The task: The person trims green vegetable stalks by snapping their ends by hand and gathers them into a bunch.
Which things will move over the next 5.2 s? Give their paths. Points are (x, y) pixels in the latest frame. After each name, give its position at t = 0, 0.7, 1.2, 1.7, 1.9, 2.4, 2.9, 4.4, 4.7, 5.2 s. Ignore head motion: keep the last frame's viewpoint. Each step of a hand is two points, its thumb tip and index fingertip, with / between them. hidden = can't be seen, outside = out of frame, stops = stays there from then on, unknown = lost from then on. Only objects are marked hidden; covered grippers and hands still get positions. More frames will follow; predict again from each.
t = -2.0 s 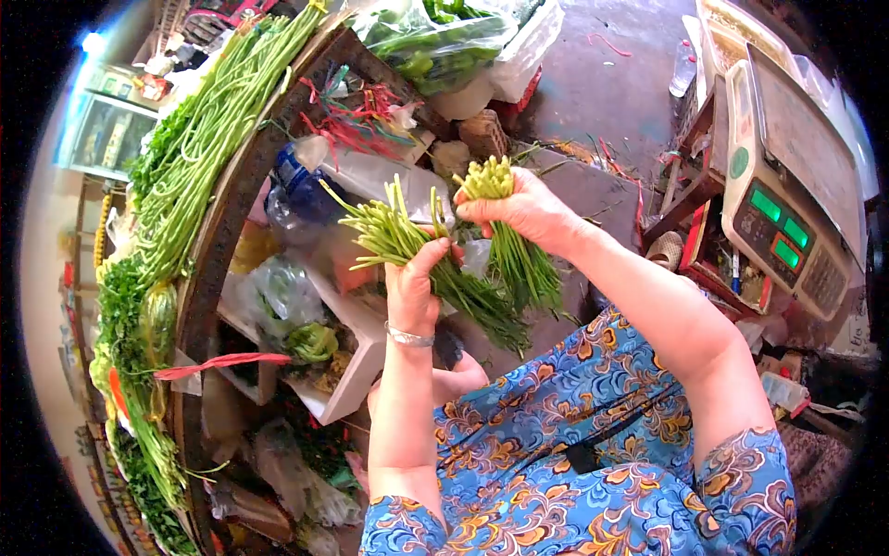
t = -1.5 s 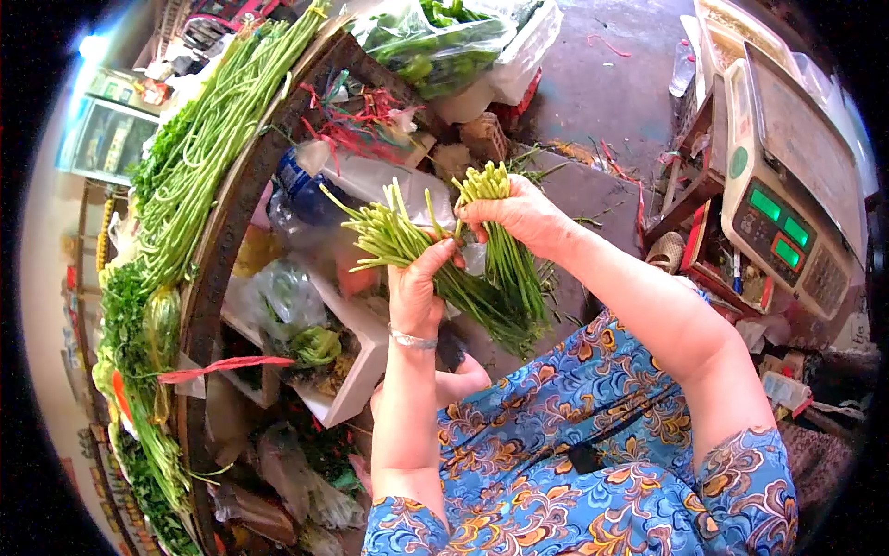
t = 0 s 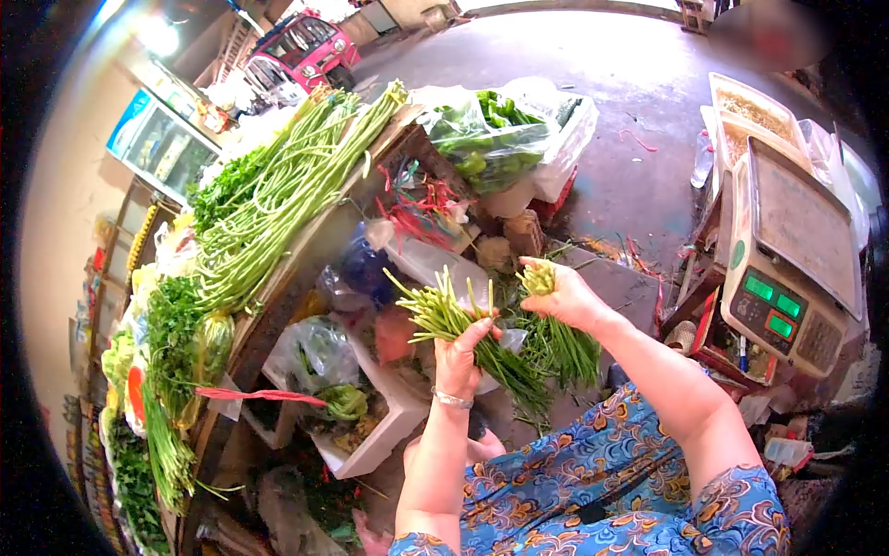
bunch of green stalks: (475, 338) (489, 335) (451, 345) (469, 340) (483, 339) (476, 346) (479, 348) (466, 343) (469, 341) (478, 345)
bunch of green stalks: (556, 320) (544, 327) (581, 273) (560, 297) (542, 321) (551, 309) (560, 304) (573, 297) (571, 305) (571, 310)
left hand: (487, 323)/(475, 310) (505, 322)/(500, 310) (467, 328)/(457, 317) (489, 325)/(480, 315) (505, 328)/(497, 318) (494, 328)/(491, 325) (492, 330)/(492, 321) (485, 325)/(478, 319) (487, 324)/(480, 317) (494, 326)/(487, 319)
right hand: (521, 304)/(518, 270) (514, 304)/(510, 299) (590, 217)/(589, 215) (538, 260)/(539, 256) (509, 303)/(506, 295) (522, 288)/(523, 286) (525, 287)/(525, 283) (537, 276)/(534, 252) (540, 277)/(536, 276) (532, 290)/(534, 285)

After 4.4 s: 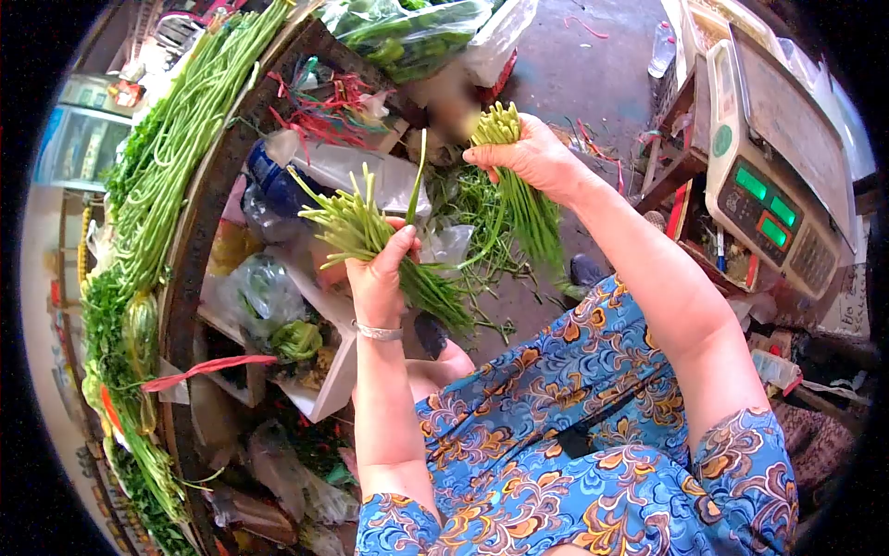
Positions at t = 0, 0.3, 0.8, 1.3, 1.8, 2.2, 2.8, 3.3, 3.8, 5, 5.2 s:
bunch of green stalks: (389, 256) (393, 252) (403, 256) (401, 253) (407, 253) (437, 265) (408, 254) (414, 255) (414, 252) (402, 253) (396, 257)
bunch of green stalks: (520, 181) (518, 191) (519, 198) (499, 199) (495, 200) (499, 228) (498, 197) (497, 207) (499, 208) (508, 173) (520, 177)
left hand: (409, 229)/(400, 223) (412, 227)/(403, 219) (420, 229)/(410, 221) (422, 226)/(412, 218) (427, 236)/(431, 218) (461, 268)/(474, 239) (412, 223)/(416, 213) (425, 224)/(420, 209) (425, 222)/(417, 210) (416, 232)/(407, 217) (412, 232)/(403, 221)
right hand: (468, 158)/(463, 130) (472, 159)/(468, 159) (464, 177)/(467, 170) (463, 158)/(453, 148) (461, 157)/(459, 157) (445, 224)/(445, 219) (459, 152)/(465, 156) (444, 182)/(449, 181) (450, 194)/(456, 194) (487, 114)/(490, 113) (494, 110)/(497, 108)

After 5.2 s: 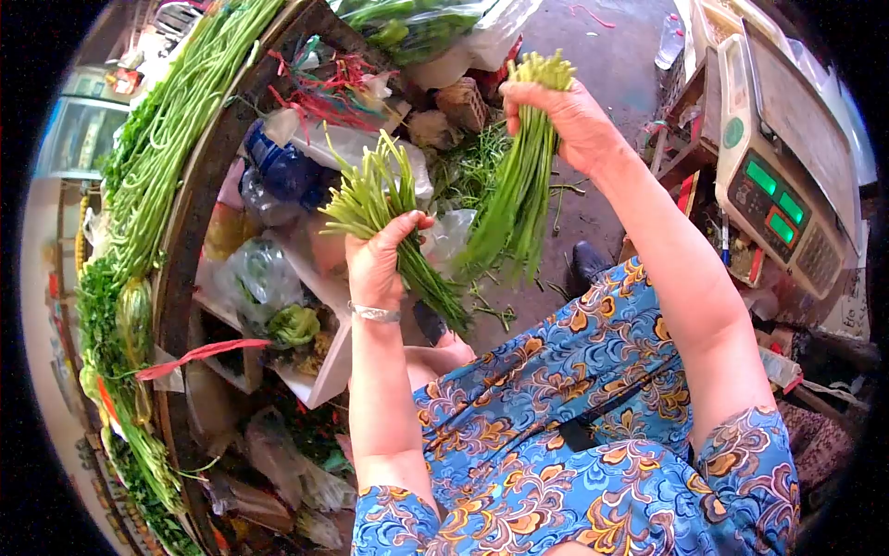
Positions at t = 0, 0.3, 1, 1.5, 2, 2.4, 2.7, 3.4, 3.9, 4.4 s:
bunch of green stalks: (397, 239) (418, 235) (384, 242) (416, 234) (423, 235) (424, 236) (392, 239) (352, 253) (370, 228) (359, 243)
bunch of green stalks: (529, 157) (500, 184) (528, 139) (502, 178) (499, 181) (501, 183) (527, 146) (580, 117) (482, 220) (506, 164)
left hand: (414, 213)/(405, 201) (440, 215)/(426, 197) (396, 215)/(383, 203) (432, 209)/(426, 198) (439, 212)/(437, 202) (444, 217)/(435, 202) (408, 216)/(399, 205) (355, 220)/(345, 214) (384, 200)/(376, 191) (372, 215)/(365, 207)
right hand: (504, 88)/(506, 86) (445, 171)/(449, 158) (505, 85)/(508, 83) (454, 146)/(458, 141) (452, 162)/(445, 149) (451, 169)/(449, 158) (497, 102)/(496, 94) (557, 82)/(561, 75) (451, 167)/(443, 154) (510, 93)/(494, 75)

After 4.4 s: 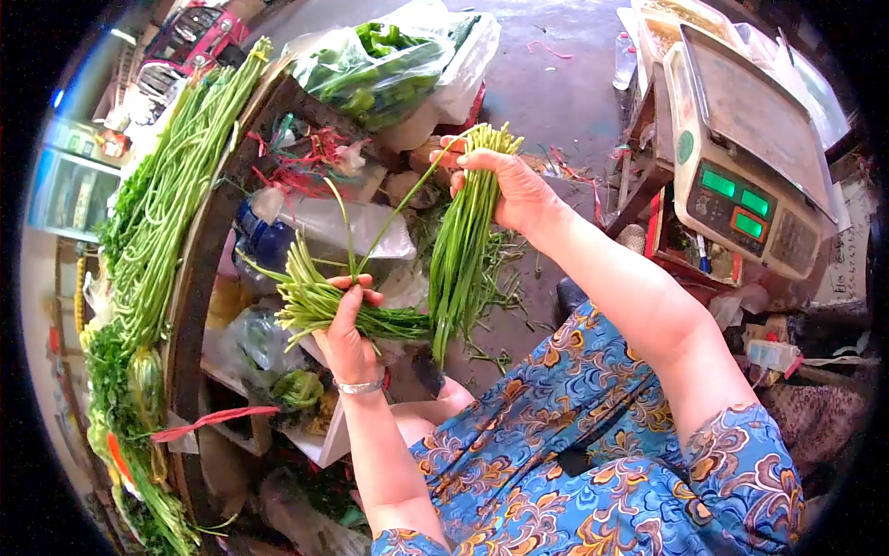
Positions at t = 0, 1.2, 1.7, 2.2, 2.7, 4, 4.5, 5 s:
bunch of green stalks: (347, 313) (387, 305) (399, 307) (384, 307) (382, 306) (390, 314) (400, 311) (391, 312)
bunch of green stalks: (468, 227) (466, 240) (460, 251) (477, 240) (469, 240) (481, 234) (467, 262) (483, 222)
left hand: (356, 287)/(349, 281) (403, 287)/(399, 276) (414, 288)/(415, 275) (388, 277)/(387, 268) (383, 275)/(380, 267) (392, 280)/(390, 272) (401, 277)/(400, 268) (394, 282)/(391, 274)
right hand: (462, 161)/(447, 145) (428, 207)/(426, 204) (417, 236)/(414, 225) (429, 216)/(426, 202) (420, 227)/(433, 216) (434, 216)/(439, 216) (414, 248)/(416, 247) (439, 213)/(446, 203)

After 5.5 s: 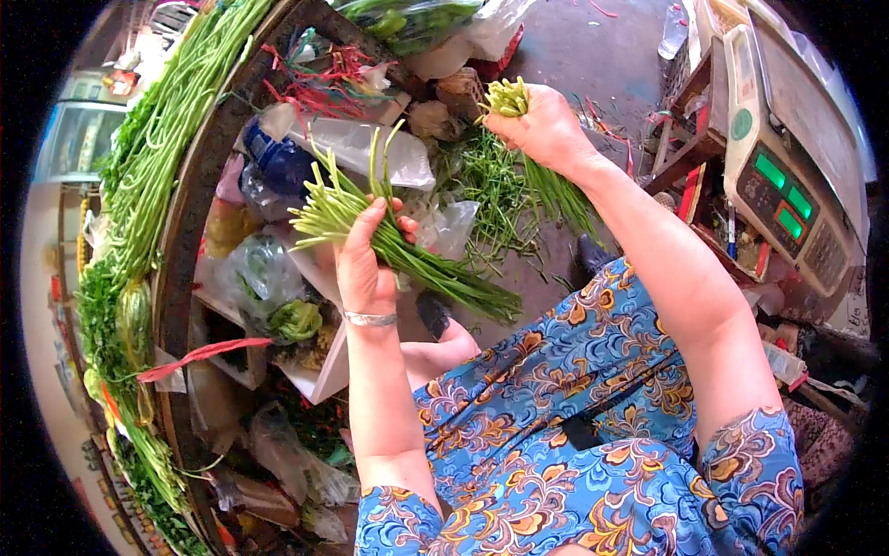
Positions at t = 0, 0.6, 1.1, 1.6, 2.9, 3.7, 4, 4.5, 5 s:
bunch of green stalks: (389, 242) (406, 236) (397, 237) (351, 249) (405, 234) (395, 243) (398, 238) (433, 240) (409, 238)
bunch of green stalks: (539, 153) (492, 185) (505, 152) (523, 142) (516, 165) (540, 133) (527, 140) (491, 197) (496, 174)
left hand: (376, 203)/(380, 199) (413, 203)/(414, 195) (406, 205)/(402, 198) (345, 211)/(340, 204) (428, 209)/(427, 200) (407, 216)/(407, 203) (406, 215)/(406, 194) (458, 229)/(461, 207) (420, 205)/(414, 194)
right hand: (488, 121)/(498, 114) (448, 153)/(440, 151) (486, 87)/(487, 82) (512, 79)/(503, 75) (472, 136)/(462, 120) (507, 83)/(505, 81) (487, 112)/(486, 105) (442, 181)/(440, 179) (459, 133)/(457, 130)

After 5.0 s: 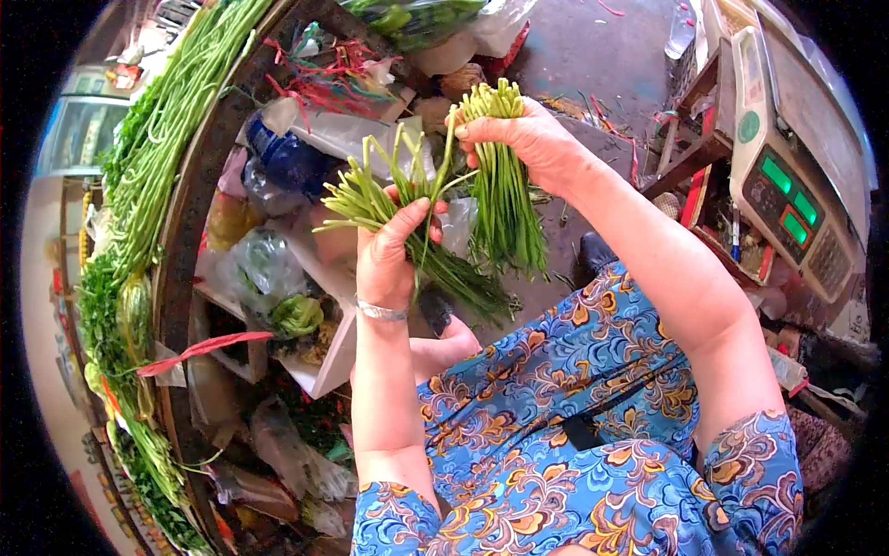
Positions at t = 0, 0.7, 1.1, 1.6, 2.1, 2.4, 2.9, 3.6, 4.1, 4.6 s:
bunch of green stalks: (411, 235) (415, 234) (426, 233) (413, 234) (426, 238) (436, 239) (372, 249) (402, 242) (440, 241) (417, 232)
bunch of green stalks: (500, 172) (488, 187) (490, 185) (494, 177) (484, 189) (489, 182) (538, 124) (519, 157) (493, 197) (500, 174)
left hand: (423, 202)/(418, 191) (430, 202)/(427, 179) (446, 212)/(445, 191) (415, 194)/(414, 184) (449, 202)/(447, 195) (461, 209)/(458, 205) (386, 218)/(382, 204) (430, 213)/(427, 201) (472, 225)/(462, 208) (430, 204)/(429, 188)
right hand: (463, 131)/(461, 128) (448, 149)/(447, 151) (445, 167)/(440, 159) (464, 136)/(464, 137) (452, 156)/(444, 146) (448, 174)/(440, 161) (551, 61)/(536, 50) (478, 120)/(487, 113) (441, 178)/(432, 163) (462, 143)/(449, 126)

